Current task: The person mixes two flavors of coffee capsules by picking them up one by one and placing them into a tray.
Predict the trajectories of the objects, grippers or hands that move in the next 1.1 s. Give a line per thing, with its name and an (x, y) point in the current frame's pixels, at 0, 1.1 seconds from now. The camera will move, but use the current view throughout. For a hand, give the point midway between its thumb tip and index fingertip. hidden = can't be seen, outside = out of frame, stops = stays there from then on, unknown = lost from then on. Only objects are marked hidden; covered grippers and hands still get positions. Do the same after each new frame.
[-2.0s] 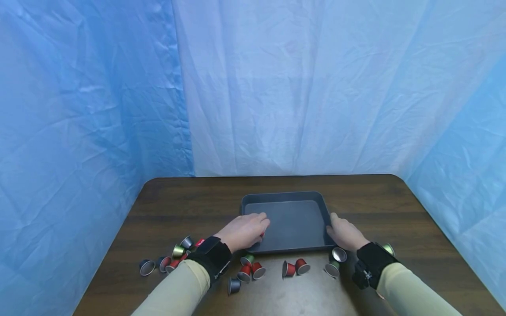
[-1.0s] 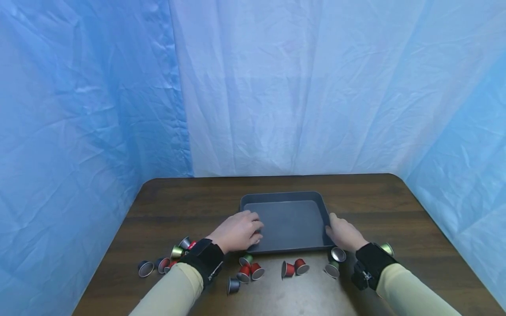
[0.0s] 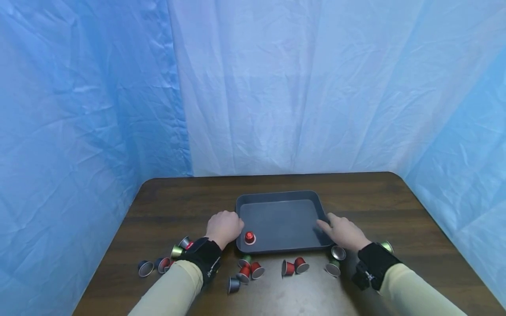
right hand: (321, 220) (380, 227)

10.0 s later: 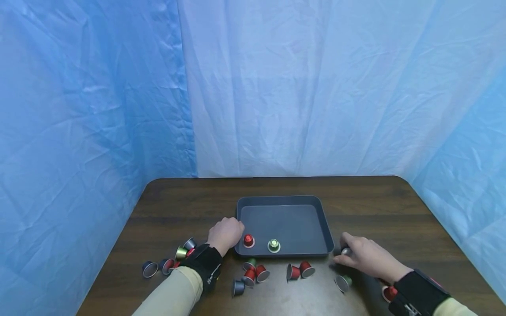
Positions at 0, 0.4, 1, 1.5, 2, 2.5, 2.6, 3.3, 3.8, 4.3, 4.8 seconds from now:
dark blue-gray coffee capsule: (345, 252) (347, 240) (345, 226) (334, 222) (324, 227) (317, 233) (318, 233) (315, 240) (316, 242) stops
right hand: (333, 253) (334, 241) (334, 224) (321, 222) (311, 230) (308, 236) (309, 237) (310, 241) (309, 243) (320, 226) (342, 231)

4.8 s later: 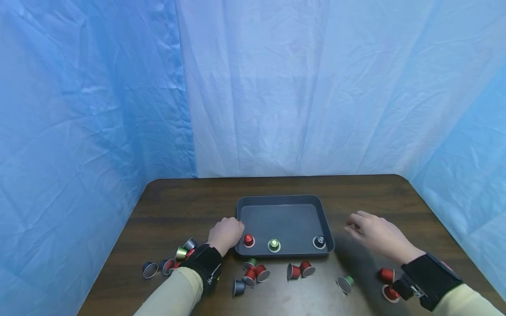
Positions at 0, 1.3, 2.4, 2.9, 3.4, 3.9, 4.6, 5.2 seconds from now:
red coffee capsule: (387, 275) (386, 274) (381, 267) (372, 253) (360, 239) (345, 232) (325, 231) (313, 236)
right hand: (342, 231) (370, 272) (370, 271) (361, 258) (350, 243) (336, 236) (317, 235) (307, 238)

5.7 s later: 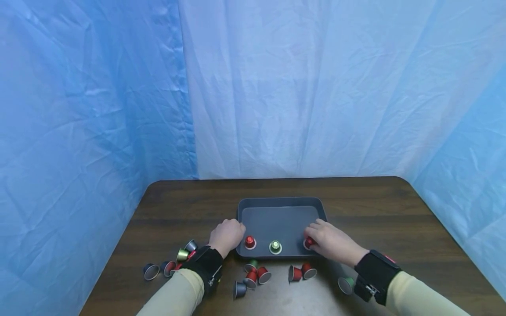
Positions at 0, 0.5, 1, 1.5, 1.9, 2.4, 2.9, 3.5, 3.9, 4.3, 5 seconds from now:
red coffee capsule: (393, 296) (393, 296) (393, 296) (393, 296) (393, 296) (393, 296) (393, 296) (393, 296) (393, 296) (391, 296) (366, 252)
right hand: (304, 243) (303, 245) (305, 242) (326, 235) (345, 242) (368, 254) (370, 267) (370, 273) (367, 277) (370, 280) (354, 256)

